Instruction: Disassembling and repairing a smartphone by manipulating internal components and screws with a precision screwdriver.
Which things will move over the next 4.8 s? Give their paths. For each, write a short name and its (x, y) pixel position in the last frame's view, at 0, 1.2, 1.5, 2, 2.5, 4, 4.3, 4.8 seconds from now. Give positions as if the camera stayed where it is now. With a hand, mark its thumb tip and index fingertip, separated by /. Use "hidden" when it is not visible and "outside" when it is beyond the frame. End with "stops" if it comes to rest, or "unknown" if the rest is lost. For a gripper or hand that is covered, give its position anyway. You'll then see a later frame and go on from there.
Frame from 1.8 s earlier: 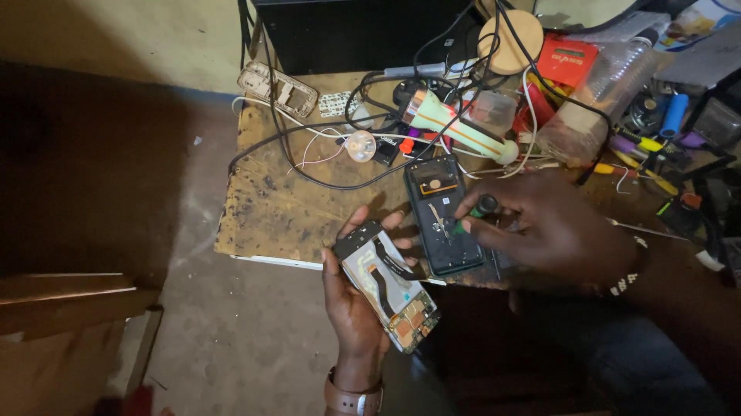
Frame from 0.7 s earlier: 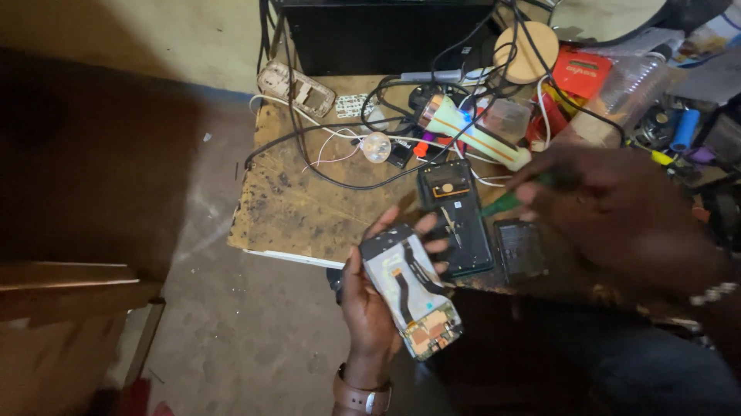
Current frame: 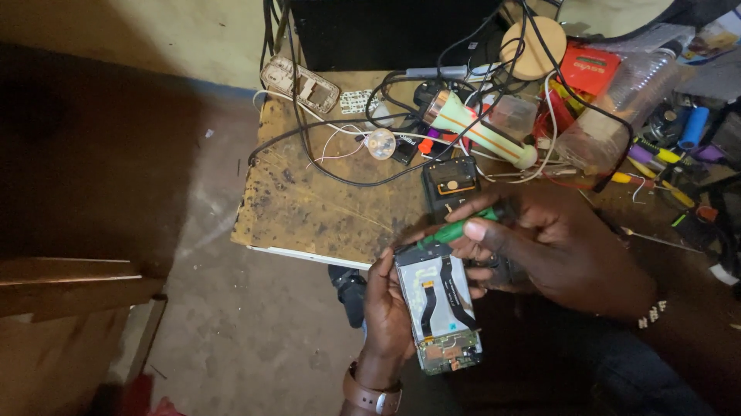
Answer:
opened smartphone with exposed circuitry: (439, 307) (440, 307) (440, 307) (439, 307) (440, 307) (417, 301) stops
green precision screwdriver: (461, 226) (461, 226) (462, 225) (461, 226) (459, 226) (501, 207) stops
left hand: (391, 250)/(458, 238) (392, 250)/(462, 239) (393, 250)/(463, 243) (393, 249)/(460, 236) (390, 248)/(461, 238) (336, 255)/(427, 213) stops
right hand: (469, 225)/(454, 229) (472, 223)/(456, 220) (472, 222)/(457, 219) (471, 224)/(457, 219) (471, 223)/(455, 219) (511, 206)/(490, 196) (510, 208)/(491, 199) (506, 209)/(491, 194)

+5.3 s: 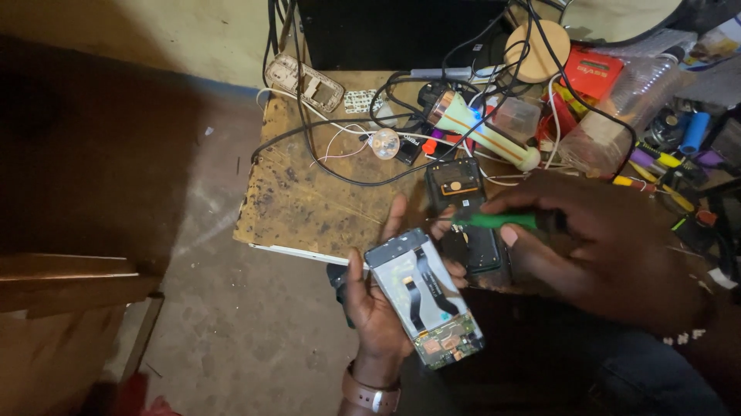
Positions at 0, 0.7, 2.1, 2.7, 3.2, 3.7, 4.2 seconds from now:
green precision screwdriver: (496, 221) (471, 279) (468, 276) (470, 269) (471, 268) (467, 275) (463, 282)
left hand: (352, 252)/(399, 197) (373, 253)/(416, 201) (388, 249)/(411, 199) (392, 250)/(421, 201) (395, 247)/(429, 204) (389, 246)/(429, 205) (396, 248)/(439, 206)
right hand: (501, 235)/(489, 211) (471, 294)/(442, 262) (471, 291)/(443, 259) (458, 291)/(447, 245) (464, 287)/(452, 264) (460, 296)/(438, 253) (452, 293)/(447, 263)

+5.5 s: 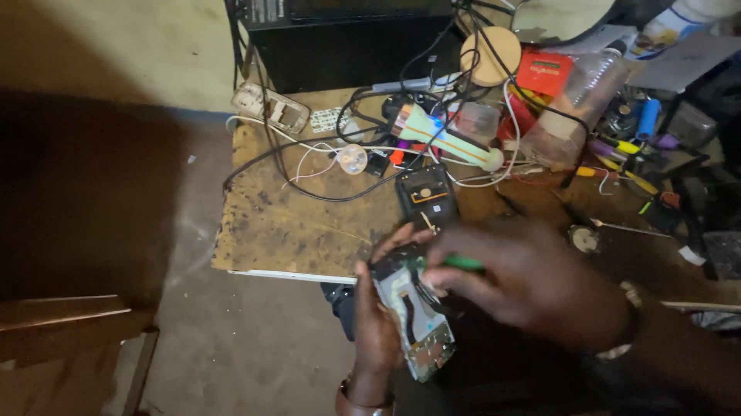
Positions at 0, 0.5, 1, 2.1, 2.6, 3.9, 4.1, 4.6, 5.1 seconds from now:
opened smartphone with exposed circuitry: (412, 311) (394, 297) (395, 297) (411, 307) (418, 312) (418, 313) (418, 312) (410, 294) (414, 298)
green precision screwdriver: (449, 262) (492, 226) (484, 228) (497, 216) (471, 237) (465, 242) (465, 244) (451, 280) (444, 270)
left hand: (359, 263)/(410, 229) (329, 260)/(368, 226) (330, 258)/(373, 224) (347, 257)/(412, 222) (357, 259)/(431, 234) (356, 260)/(432, 234) (355, 260)/(431, 233) (351, 258)/(404, 215) (406, 258)/(411, 233)
right hand: (431, 283)/(436, 274) (482, 245)/(474, 241) (473, 248)/(465, 246) (503, 218)/(489, 210) (484, 244)/(465, 228) (467, 253)/(453, 236) (470, 259)/(454, 244) (445, 302)/(432, 274) (425, 283)/(403, 239)

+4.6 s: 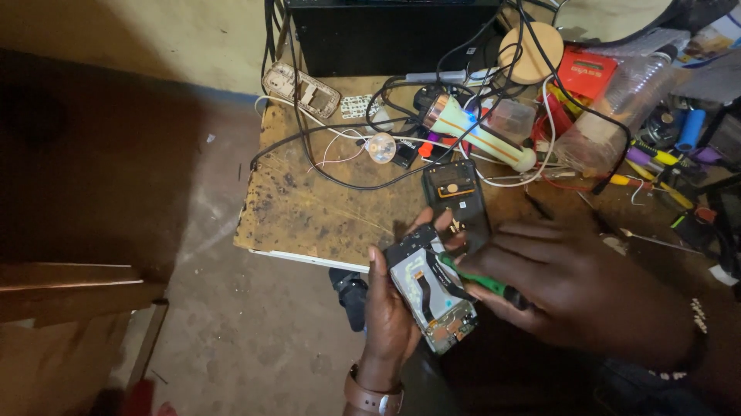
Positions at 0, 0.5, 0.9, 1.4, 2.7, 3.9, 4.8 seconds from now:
green precision screwdriver: (478, 278) (472, 267) (466, 256) (459, 257) (465, 256) (457, 254) (451, 259)
left hand: (373, 249)/(429, 210) (428, 253)/(433, 229) (428, 250)/(433, 230) (426, 249)/(435, 257) (428, 249)/(438, 245) (428, 252)/(421, 282) (426, 248)/(418, 282)
right hand: (470, 301)/(459, 271) (451, 280)/(433, 233) (470, 275)/(437, 239) (448, 272)/(428, 243) (447, 263)/(448, 246) (432, 262)/(444, 240) (454, 278)/(428, 257)

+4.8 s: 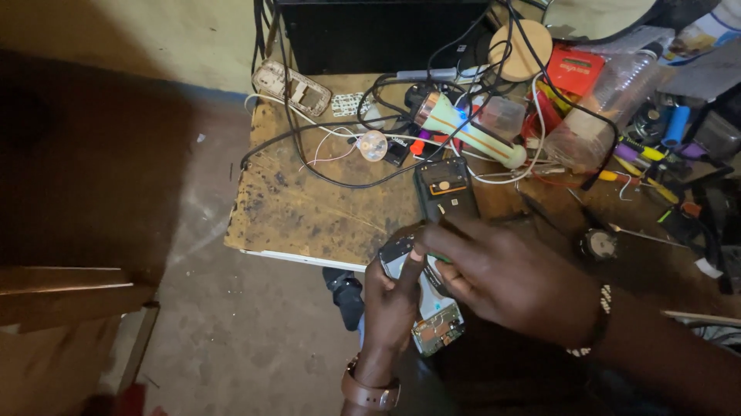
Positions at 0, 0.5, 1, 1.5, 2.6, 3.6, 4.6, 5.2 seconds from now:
opened smartphone with exposed circuitry: (426, 296) (426, 295) (423, 292) (407, 281) (406, 281) (418, 288) (428, 293) (427, 293)
green precision screwdriver: (443, 258) (442, 260) (466, 237) (513, 207) (510, 231) (522, 209) (483, 232) (478, 232)
left hand: (418, 247)/(411, 281) (419, 249)/(423, 264) (413, 247)/(419, 228) (396, 242)/(386, 216) (396, 244)/(387, 215) (405, 250)/(406, 216) (420, 258)/(426, 222) (420, 258)/(425, 222)
right hand: (446, 276)/(421, 256) (439, 279)/(409, 254) (452, 259)/(444, 250) (508, 224)/(489, 206) (496, 251)/(485, 250) (533, 215)/(504, 210) (489, 246)/(463, 220) (488, 245)/(459, 218)

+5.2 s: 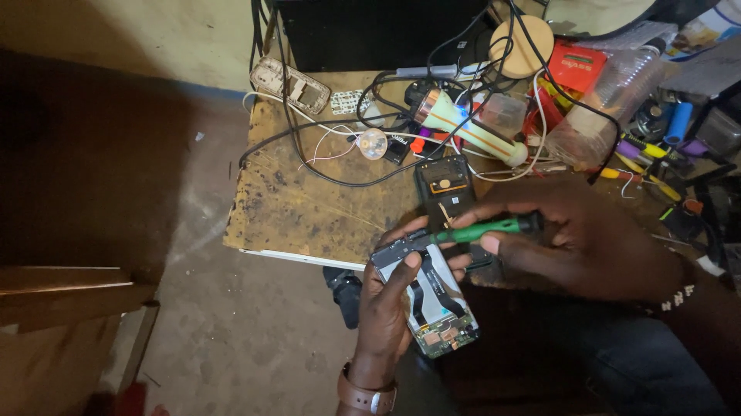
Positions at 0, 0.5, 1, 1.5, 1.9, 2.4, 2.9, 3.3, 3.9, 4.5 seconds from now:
opened smartphone with exposed circuitry: (424, 292) (419, 310) (422, 306) (422, 303) stops
green precision screwdriver: (475, 231) (499, 196) (495, 201) (494, 205) (487, 226) (485, 239) (486, 243) stops
left hand: (417, 257)/(422, 221) (408, 284)/(414, 205) (409, 285)/(425, 216) (409, 278)/(424, 212) (409, 277)/(425, 210) (409, 275)/(423, 209) (408, 277)/(425, 209) (409, 277)/(424, 207) (412, 280)/(423, 207) (407, 273)/(406, 199)
right hand: (485, 244)/(456, 217) (511, 179)/(488, 190) (513, 178)/(488, 189) (503, 195)/(486, 193) (494, 241)/(478, 214) (482, 250)/(469, 227) (480, 256)/(468, 231) (477, 256)/(466, 233) (476, 260)/(468, 240) (479, 259)/(459, 231)

